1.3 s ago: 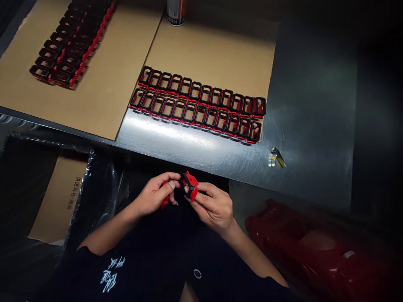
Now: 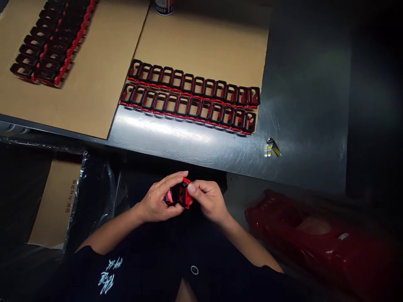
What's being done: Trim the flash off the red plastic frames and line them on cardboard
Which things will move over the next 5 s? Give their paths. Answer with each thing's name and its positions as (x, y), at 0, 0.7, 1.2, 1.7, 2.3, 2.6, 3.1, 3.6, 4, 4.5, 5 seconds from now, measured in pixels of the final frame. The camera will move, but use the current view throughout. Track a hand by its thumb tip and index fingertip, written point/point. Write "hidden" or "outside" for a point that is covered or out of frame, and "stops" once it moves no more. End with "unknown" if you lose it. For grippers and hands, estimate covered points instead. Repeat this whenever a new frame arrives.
metal nail clipper: (272, 147) (272, 147) (272, 147) (272, 147) (271, 149) (229, 174) (216, 180) (202, 186) (189, 192) (188, 184) (188, 176)
red and black plastic frame: (184, 194) (185, 194) (187, 194) (185, 190) (188, 189) (189, 183) (148, 170) (154, 182) (175, 204) (186, 206) (183, 195)
red and black plastic frame: (169, 197) (171, 198) (171, 197) (169, 195) (172, 193) (174, 188) (141, 177) (144, 187) (161, 205) (170, 204) (168, 195)
left hand: (182, 202)/(185, 177) (181, 201)/(185, 175) (183, 205)/(175, 167) (185, 206)/(187, 172) (185, 202)/(188, 170) (189, 200)/(190, 168) (147, 183)/(152, 156) (151, 198)/(155, 169) (166, 226)/(181, 189) (181, 228)/(194, 191) (175, 217)/(191, 180)
right hand: (187, 184)/(187, 199) (189, 183)/(188, 189) (190, 193)/(189, 191) (252, 164)/(271, 156) (269, 154)/(275, 152) (256, 156)/(254, 156) (234, 174)/(230, 176) (182, 162)/(180, 159) (187, 190)/(192, 185) (190, 178)/(186, 189) (191, 183)/(192, 171)

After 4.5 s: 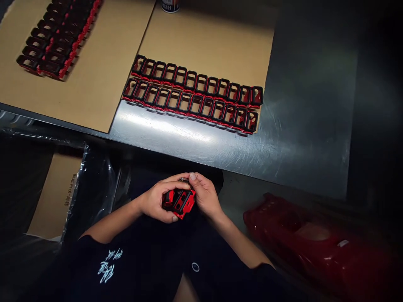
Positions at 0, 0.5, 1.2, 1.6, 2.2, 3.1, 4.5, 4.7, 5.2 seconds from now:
metal nail clipper: (186, 180) (187, 171) (200, 192) (198, 190) (198, 191) (193, 196) (225, 143) stops
red and black plastic frame: (184, 202) (181, 191) (188, 185) (186, 185) (185, 184) (183, 186) (184, 190) (182, 188) (187, 183)
red and black plastic frame: (168, 200) (166, 189) (173, 187) (170, 187) (170, 187) (167, 188) (170, 191) (167, 190) (166, 189)
left hand: (177, 223)/(192, 188) (172, 211)/(190, 176) (187, 204)/(192, 166) (186, 204)/(190, 167) (185, 202)/(187, 166) (183, 205)/(185, 167) (180, 201)/(190, 174) (177, 200)/(185, 173) (179, 201)/(184, 172)
right hand: (189, 175)/(185, 186) (189, 180)/(191, 167) (196, 202)/(193, 197) (194, 199)/(191, 199) (193, 200)/(191, 198) (192, 204)/(190, 201) (191, 181)/(187, 190) (200, 174)/(186, 182) (182, 191)/(180, 190)

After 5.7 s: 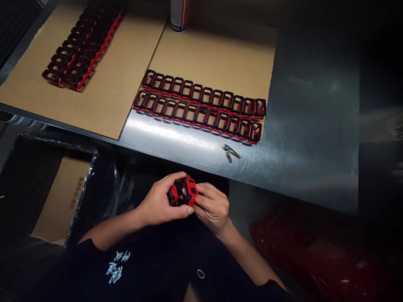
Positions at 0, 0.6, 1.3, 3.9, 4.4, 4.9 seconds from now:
left hand: (192, 208)/(186, 174) (183, 203)/(189, 175) (184, 201)/(195, 180) (64, 164)/(64, 168) unknown

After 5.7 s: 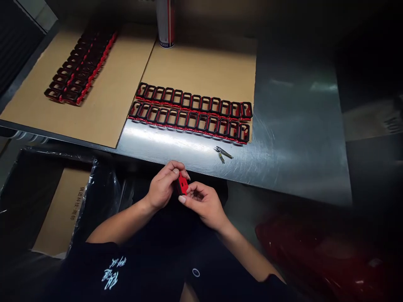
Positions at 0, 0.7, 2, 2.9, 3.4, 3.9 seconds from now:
metal nail clipper: (222, 154) (222, 154) (199, 208) (196, 206) (190, 204) (217, 156)
red and black plastic frame: (183, 184) (185, 186) (186, 197) (184, 196) (183, 194) (168, 188)
left hand: (179, 170)/(183, 169) (188, 201)/(188, 169) (186, 212)/(189, 179) (186, 217)/(187, 179) (185, 216)/(183, 177) (175, 209)/(164, 176)
right hand: (177, 198)/(183, 196) (218, 165)/(230, 155) (195, 213)/(193, 213) (193, 214)/(189, 211) (194, 212)/(188, 210) (215, 162)/(219, 163)

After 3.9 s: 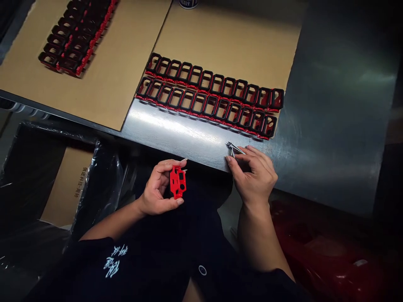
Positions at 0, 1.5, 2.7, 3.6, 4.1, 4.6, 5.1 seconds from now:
red and black plastic frame: (178, 181) (197, 203) (196, 206) (197, 208) (196, 206) (193, 200) (185, 200)
left hand: (184, 204)/(176, 168) (195, 218)/(194, 173) (196, 222)/(193, 170) (196, 222)/(196, 173) (194, 220)/(194, 173) (192, 217)/(189, 167) (187, 212)/(190, 183)
right hand: (231, 156)/(236, 157) (191, 201)/(189, 204) (195, 203)/(186, 204) (193, 204)/(188, 208) (194, 204)/(187, 206) (192, 201)/(185, 201) (189, 195)/(179, 192)

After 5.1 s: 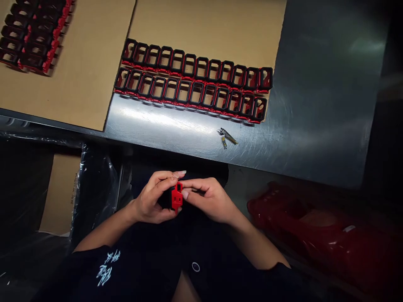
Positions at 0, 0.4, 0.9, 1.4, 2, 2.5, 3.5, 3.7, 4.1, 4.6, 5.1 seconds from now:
red and black plastic frame: (177, 197) (180, 201) (181, 204) (181, 207) (181, 208) (181, 209) (182, 210) (183, 202) (184, 192) (184, 185) (183, 183)
left hand: (181, 208)/(179, 179) (183, 212)/(182, 184) (184, 217)/(185, 186) (184, 220)/(187, 189) (184, 220)/(187, 189) (184, 222)/(188, 189) (184, 222)/(190, 190) (182, 214)/(188, 181) (181, 202)/(182, 165) (163, 178)/(169, 184) (190, 213)/(183, 165)
right hand: (181, 191)/(171, 189) (181, 188)/(182, 205) (183, 192)/(185, 207) (186, 195)/(188, 209) (187, 196)/(194, 210) (187, 197)/(192, 210) (187, 199)/(189, 211) (191, 192)/(189, 199) (190, 201)/(184, 193) (182, 194)/(180, 192) (186, 189)/(178, 190)

